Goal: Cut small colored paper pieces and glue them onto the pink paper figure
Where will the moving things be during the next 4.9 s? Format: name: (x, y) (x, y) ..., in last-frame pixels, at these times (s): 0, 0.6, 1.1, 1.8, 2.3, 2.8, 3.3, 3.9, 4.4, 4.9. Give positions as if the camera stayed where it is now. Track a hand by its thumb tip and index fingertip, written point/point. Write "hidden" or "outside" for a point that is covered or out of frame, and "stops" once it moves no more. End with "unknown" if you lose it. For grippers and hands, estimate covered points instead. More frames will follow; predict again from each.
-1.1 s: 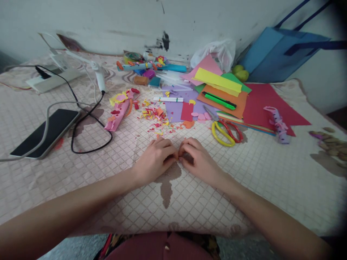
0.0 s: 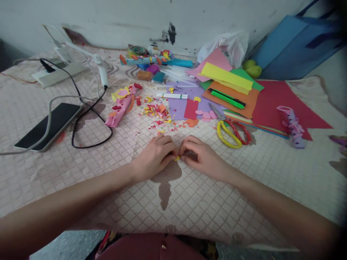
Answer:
right hand: (186, 156)/(182, 158) (182, 157)/(179, 160) (181, 158)/(179, 160) (180, 158)/(178, 160) (179, 158)/(178, 159) (179, 156)/(176, 157) (179, 156)/(177, 159) (178, 157)/(177, 157) (178, 157)/(176, 157) (181, 158)/(179, 159)

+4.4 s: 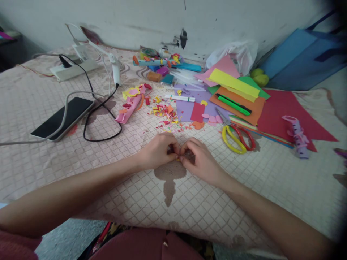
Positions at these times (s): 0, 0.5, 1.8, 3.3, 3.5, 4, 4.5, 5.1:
small yellow paper piece: (178, 160) (179, 160) (179, 159) (174, 139) (174, 141) (175, 143) stops
left hand: (175, 154)/(177, 157) (175, 155)/(177, 156) (176, 156)/(177, 154) (178, 143)/(173, 144) (178, 144)/(173, 145) stops
right hand: (184, 157)/(182, 156) (187, 158)/(185, 159) (187, 159)/(183, 157) (176, 141)/(179, 144) (176, 141)/(179, 146) (177, 139)/(178, 149) (176, 141)/(177, 149) (177, 144)/(178, 148)

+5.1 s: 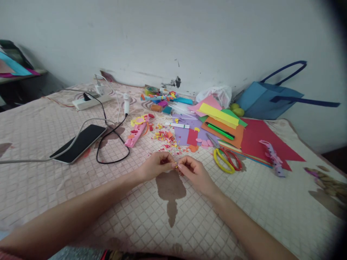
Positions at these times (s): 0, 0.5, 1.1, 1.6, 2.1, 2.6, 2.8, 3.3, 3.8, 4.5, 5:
right hand: (178, 165)/(179, 169) (179, 165)/(180, 167) (177, 167)/(179, 169) (180, 168)/(173, 169) (177, 170)/(171, 171) (177, 168)/(175, 170) stops

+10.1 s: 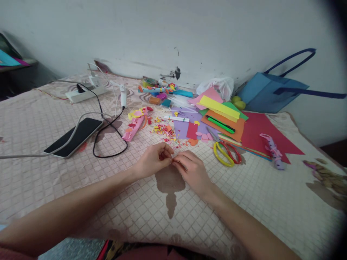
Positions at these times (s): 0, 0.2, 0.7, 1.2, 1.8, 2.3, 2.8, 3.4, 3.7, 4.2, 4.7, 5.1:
right hand: (175, 162)/(171, 164) (175, 163)/(172, 166) (174, 163)/(174, 169) (181, 155)/(178, 160) (176, 160)/(176, 164) (176, 161)/(175, 164) (177, 161)/(175, 164) (177, 162)/(174, 165) (176, 163)/(174, 165) (177, 162)/(176, 168) (179, 156)/(176, 161) (176, 159)/(177, 166)

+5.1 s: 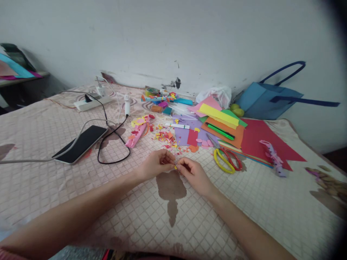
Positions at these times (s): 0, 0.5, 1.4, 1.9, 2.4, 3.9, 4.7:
small yellow paper piece: (176, 168) (175, 167) (174, 168) (174, 168) (174, 169) (113, 113) (125, 125)
white hot glue gun: (127, 101) (127, 101) (127, 101) (127, 101) (127, 101) (126, 101) (156, 119)
left hand: (176, 168)/(175, 162) (175, 168)/(175, 162) (177, 165)/(174, 162) (176, 167)/(174, 162) (176, 169)/(174, 162) (114, 111)/(112, 110) (123, 124)/(123, 120)
right hand: (178, 166)/(179, 172) (177, 166)/(177, 171) (177, 168)/(177, 171) (177, 168)/(177, 171) (177, 167)/(177, 172) (122, 104)/(124, 106) (157, 132)/(162, 143)

